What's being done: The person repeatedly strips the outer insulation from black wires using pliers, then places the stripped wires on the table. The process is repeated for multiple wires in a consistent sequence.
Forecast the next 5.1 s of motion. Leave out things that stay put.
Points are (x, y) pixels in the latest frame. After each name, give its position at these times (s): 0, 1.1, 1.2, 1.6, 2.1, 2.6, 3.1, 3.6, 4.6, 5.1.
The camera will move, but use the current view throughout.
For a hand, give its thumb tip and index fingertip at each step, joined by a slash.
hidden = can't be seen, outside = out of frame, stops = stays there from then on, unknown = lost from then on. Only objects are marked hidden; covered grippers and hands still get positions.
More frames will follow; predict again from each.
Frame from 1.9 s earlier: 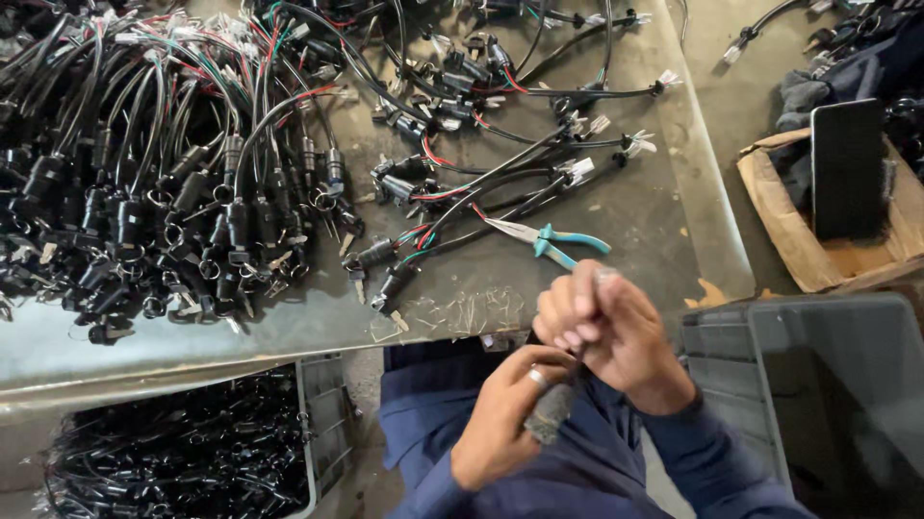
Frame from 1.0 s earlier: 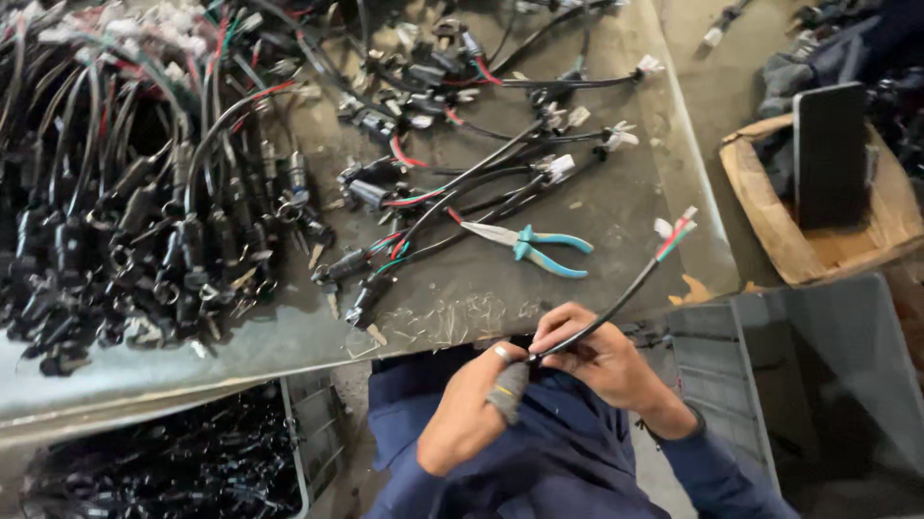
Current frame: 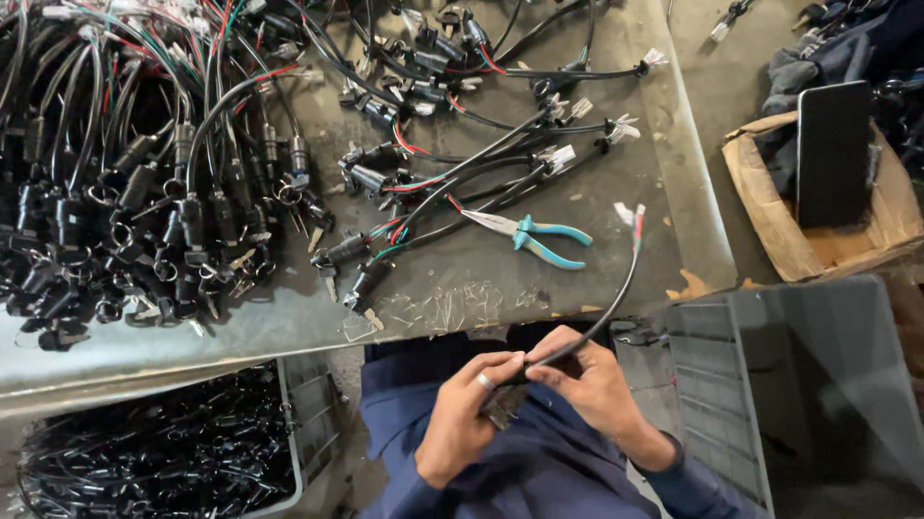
black ignition switch with cable: (502, 383) (505, 377) (507, 375) (519, 379) (462, 361) (493, 370) (484, 367) (488, 372) (477, 362) (478, 370)
teal-handled needle-nose pliers: (521, 232) (521, 232) (521, 232) (521, 232) (547, 279) (535, 359) (534, 359) (537, 375) (518, 383) (517, 367)
left hand: (510, 402)/(520, 359) (508, 382)/(504, 349) (514, 380)/(512, 350) (518, 367)/(519, 343) (454, 342)/(472, 333) (499, 364)/(504, 331) (488, 381)/(485, 342) (498, 375)/(491, 364) (472, 385)/(468, 346) (480, 393)/(467, 348)
right hand: (529, 376)/(535, 365) (517, 400)/(506, 370) (528, 391)/(517, 370) (521, 385)/(517, 369) (550, 303)/(565, 275) (556, 380)/(532, 341) (565, 378)/(536, 337) (563, 395)/(538, 363) (521, 404)/(521, 379) (525, 385)/(517, 366)

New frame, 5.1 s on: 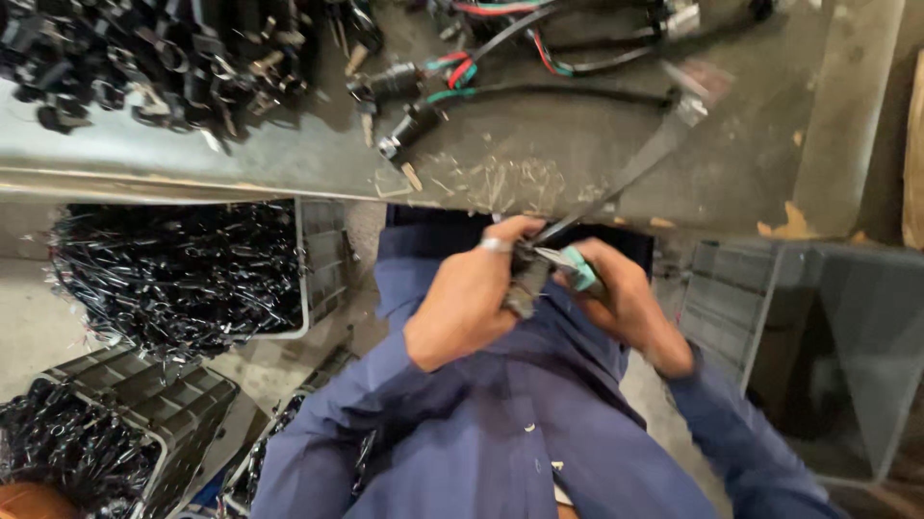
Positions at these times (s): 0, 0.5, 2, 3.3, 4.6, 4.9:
black ignition switch with cable: (523, 257) hidden (298, 19) stops
teal-handled needle-nose pliers: (573, 265) (622, 129) (638, 143) stops
black ignition switch with cable: outside outside outside hidden (542, 38) outside
left hand: (528, 283)/(527, 230) (396, 156)/(382, 93) (328, 212)/(318, 121) (474, 41)/outside outside outside
right hand: (570, 284)/(568, 263) (605, 174)/(641, 125) (771, 213)/(770, 192) outside (568, 73)/(565, 46) (679, 13)/(689, 4)

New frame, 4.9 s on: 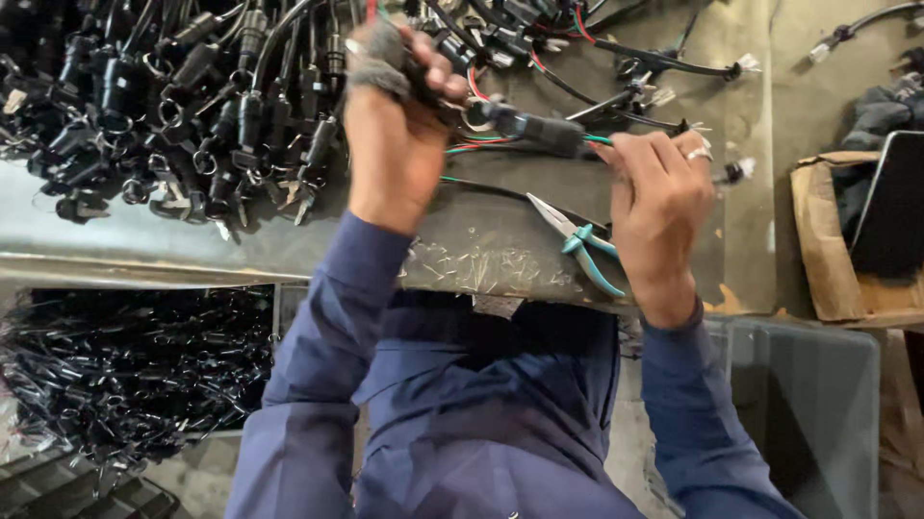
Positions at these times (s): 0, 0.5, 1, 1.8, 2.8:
black ignition switch with cable: (411, 75) (505, 126) (532, 161) (489, 196) (491, 223)
black ignition switch with cable: (549, 134) (598, 194) (629, 192) (625, 224) (604, 231)
left hand: (367, 24)/(404, 33) (471, 88)/(493, 95) (549, 207)/(555, 142) (499, 226)/(515, 178) (524, 234)/(551, 210)
right hand: (603, 151)/(609, 146) (555, 196)/(577, 148) (589, 179)/(606, 171) (576, 205)/(601, 173) (571, 218)/(564, 206)

